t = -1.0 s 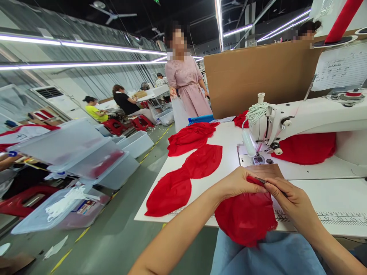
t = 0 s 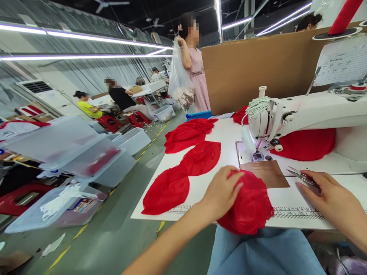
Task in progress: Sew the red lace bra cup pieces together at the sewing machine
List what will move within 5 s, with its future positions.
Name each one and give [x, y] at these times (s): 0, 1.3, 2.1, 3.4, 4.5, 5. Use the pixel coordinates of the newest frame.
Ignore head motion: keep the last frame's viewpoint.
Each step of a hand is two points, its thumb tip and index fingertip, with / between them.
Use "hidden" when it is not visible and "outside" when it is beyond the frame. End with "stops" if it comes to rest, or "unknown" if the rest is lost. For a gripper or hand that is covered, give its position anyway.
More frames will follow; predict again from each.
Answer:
red-handled thread snips: [305, 180] hidden hidden [319, 184] stops
red lace cup piece: [248, 203] [236, 214] [227, 196] [244, 224] [304, 160] hidden
red fabric cup piece: [166, 191] [166, 191] [170, 188] [243, 225] [316, 160] hidden
left hand: [241, 186]/[245, 176] [213, 218]/[203, 215] [174, 166]/[175, 164] [238, 201]/[236, 211] [290, 150]/[296, 139] unknown
right hand: [299, 181]/[299, 175] [256, 189]/[254, 190] [232, 198]/[221, 196] unknown

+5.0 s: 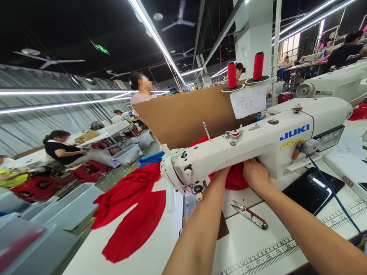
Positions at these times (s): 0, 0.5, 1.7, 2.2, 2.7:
stack of red cup pieces: [206, 201] [233, 185] [240, 199] [245, 233] outside

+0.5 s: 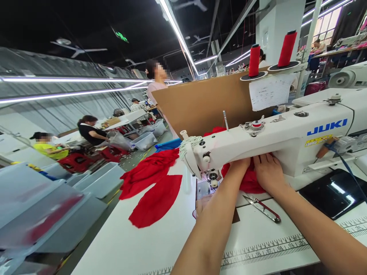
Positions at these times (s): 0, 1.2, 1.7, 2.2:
stack of red cup pieces: [248, 176] [259, 183] [276, 191] outside
left hand: [252, 147]/[250, 143] [261, 160]/[254, 162] [283, 208]/[266, 193] [186, 267]/[189, 234]
right hand: [259, 163]/[253, 157] [266, 155]/[258, 155] [296, 161]/[263, 159] [193, 271]/[198, 234]

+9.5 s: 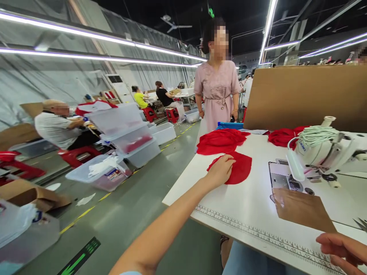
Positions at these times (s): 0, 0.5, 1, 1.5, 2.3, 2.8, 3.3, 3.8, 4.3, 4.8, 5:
red fabric cup piece: [233, 168] [236, 183] [224, 187] [206, 181] stops
red lace cup piece: hidden hidden hidden hidden hidden [222, 140] [227, 133] [258, 217] [271, 230] [266, 221] [264, 217]
left hand: [229, 165]/[236, 163] [242, 190]/[246, 182] [207, 180]/[215, 179] [216, 143]/[214, 141] [216, 135]/[218, 135] [212, 130]/[215, 129] [215, 110]/[214, 117] [248, 193]/[232, 188] [251, 207]/[249, 203] [281, 203]/[280, 202] [290, 201]/[275, 202]

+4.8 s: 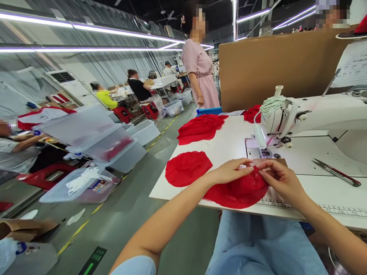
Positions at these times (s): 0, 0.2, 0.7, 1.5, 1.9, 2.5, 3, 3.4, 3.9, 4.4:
red lace cup piece: [240, 188] [237, 185] [245, 175] [240, 170] [240, 176] [241, 173] [241, 162] [241, 161] stops
left hand: [250, 170]/[251, 171] [255, 167]/[246, 171] [232, 145]/[228, 145] [219, 158]/[215, 146] [239, 170]/[233, 175] [252, 162]/[257, 163] [254, 155]/[257, 156] [253, 159]/[255, 161] [249, 160]/[258, 160] [251, 158]/[259, 158]
right hand: [258, 172]/[259, 170] [261, 170]/[254, 165] [265, 165]/[265, 165] [275, 193]/[266, 189] [267, 201]/[255, 195] [277, 183]/[269, 182] [276, 169]/[267, 169] [273, 173]/[263, 172] stops

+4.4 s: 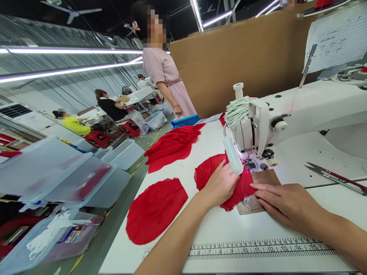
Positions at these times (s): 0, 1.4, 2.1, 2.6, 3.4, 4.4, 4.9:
red lace cup piece: [224, 180] [221, 171] [220, 170] [221, 170] [220, 171] [217, 168] [216, 168]
left hand: [236, 176]/[245, 172] [239, 181]/[248, 182] [248, 186]/[249, 187] [249, 186]/[249, 185] [246, 186]/[250, 186] [241, 182]/[249, 176] [240, 183]/[248, 174]
right hand: [264, 195]/[255, 195] [266, 190]/[251, 186] [276, 194]/[256, 191] [276, 191]/[257, 189] [274, 194]/[259, 196] [270, 187]/[252, 185] [269, 185]/[253, 185]

